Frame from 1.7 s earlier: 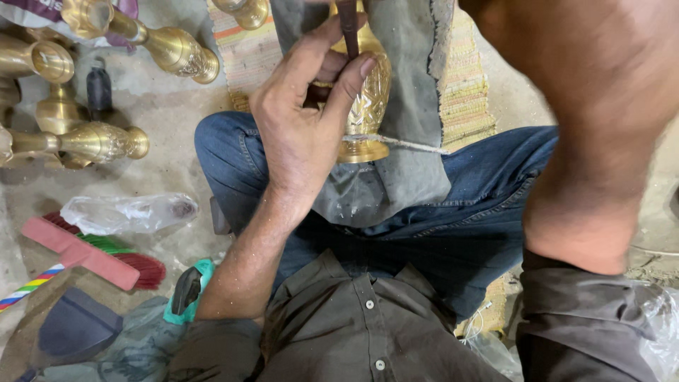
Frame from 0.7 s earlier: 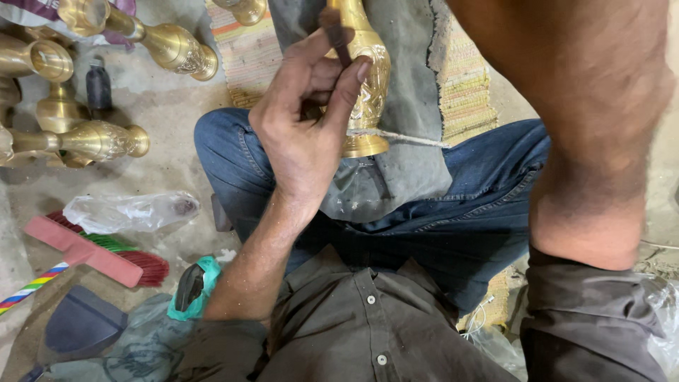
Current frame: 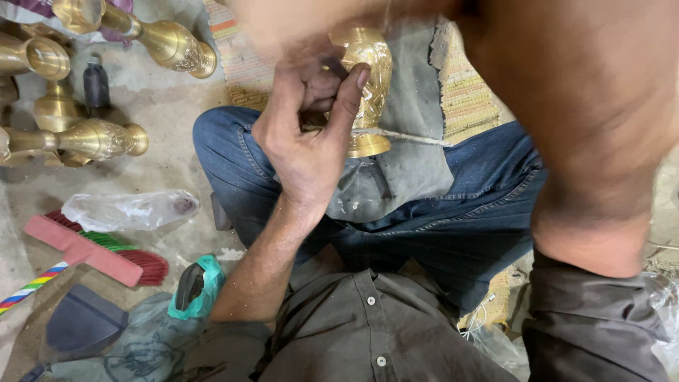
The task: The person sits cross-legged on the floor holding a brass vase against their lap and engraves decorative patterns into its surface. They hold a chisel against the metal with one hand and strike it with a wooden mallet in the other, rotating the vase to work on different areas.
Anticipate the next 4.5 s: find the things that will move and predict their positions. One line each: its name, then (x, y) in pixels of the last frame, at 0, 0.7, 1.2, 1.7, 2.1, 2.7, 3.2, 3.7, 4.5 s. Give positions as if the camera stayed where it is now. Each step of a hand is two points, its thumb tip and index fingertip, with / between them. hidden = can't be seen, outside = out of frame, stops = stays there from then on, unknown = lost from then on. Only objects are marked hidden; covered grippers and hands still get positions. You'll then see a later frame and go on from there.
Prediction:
dark metal chisel: (333, 65) (375, 48) (408, 36) (421, 66) (428, 64) (378, 15) (395, 14) (395, 16) (417, 29)
wooden block mallet: (334, 17) (371, 61) (437, 55) (490, 51) (564, 24) outside hidden hidden (592, 2)
left hand: (358, 75)/(330, 68) (354, 101)/(327, 88) (400, 73)/(398, 26) (409, 97)/(422, 49) (407, 95)/(420, 53) (386, 54)/(383, 7) (395, 54)/(389, 13) (398, 54)/(392, 16) (404, 72)/(408, 28)
right hand: (528, 6)/(533, 21) (528, 49)/(536, 45) (529, 21)/(550, 3) outside (507, 4)/outside (556, 9)/(569, 15) (567, 5)/outside outside (552, 11)/(572, 2)

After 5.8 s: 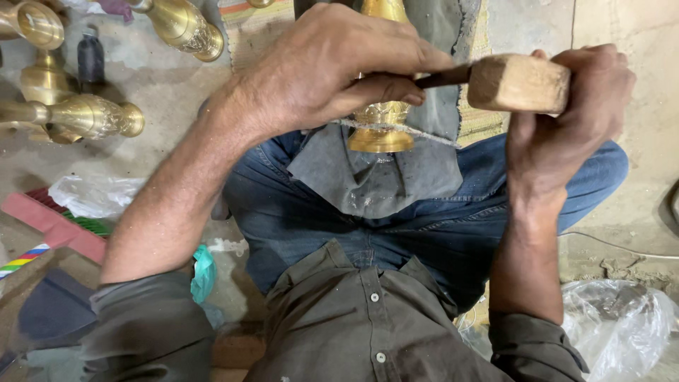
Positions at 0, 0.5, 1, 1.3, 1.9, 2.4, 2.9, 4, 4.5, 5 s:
dark metal chisel: (439, 79) (444, 74) (442, 65) (399, 28) (359, 33) (388, 38) (384, 34) (383, 33) (388, 42) (393, 37)
wooden block mallet: (520, 84) (580, 75) (551, 44) (519, 4) (485, 5) (458, 6) hidden hidden (422, 13) hidden
left hand: (413, 99)/(442, 67) (417, 96)/(446, 62) (418, 93)/(431, 54) (401, 68)/(396, 32) (385, 67)/(367, 48) (396, 69)/(386, 34) (395, 64)/(381, 29) (393, 73)/(387, 34) (398, 72)/(391, 33) (398, 76)/(395, 33)
right hand: (549, 57)/(565, 59) (556, 62)/(591, 55) (561, 54)/(587, 50) (563, 29)/(586, 27) (557, 2)/(573, 15) (551, 7)/(572, 17) (555, 5)/(580, 15) (538, 12)/(557, 19) (544, 15)/(549, 23) (547, 21)/(549, 27)

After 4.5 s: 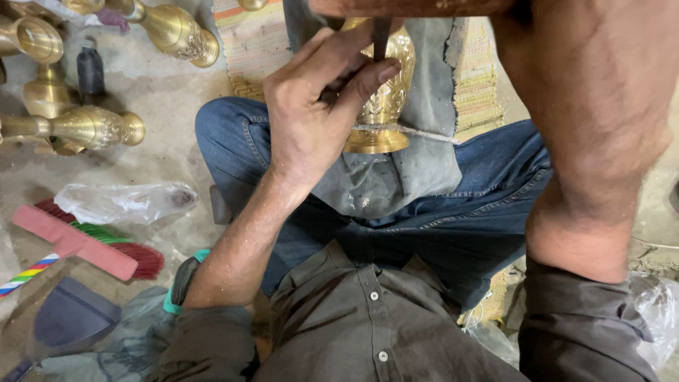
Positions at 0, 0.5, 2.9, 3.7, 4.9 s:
dark metal chisel: (381, 39) (385, 33) (380, 22) (395, 38) (434, 65)
wooden block mallet: (414, 7) hidden hidden (489, 13) (616, 35)
left hand: (393, 69)/(383, 30) (393, 73)/(387, 29) (392, 56)/(380, 19) (397, 79)/(389, 37) (411, 101)/(423, 56)
right hand: (540, 3)/(545, 11) (543, 9)/(545, 15) outside (555, 39)/(572, 34) (552, 65)/(589, 18)

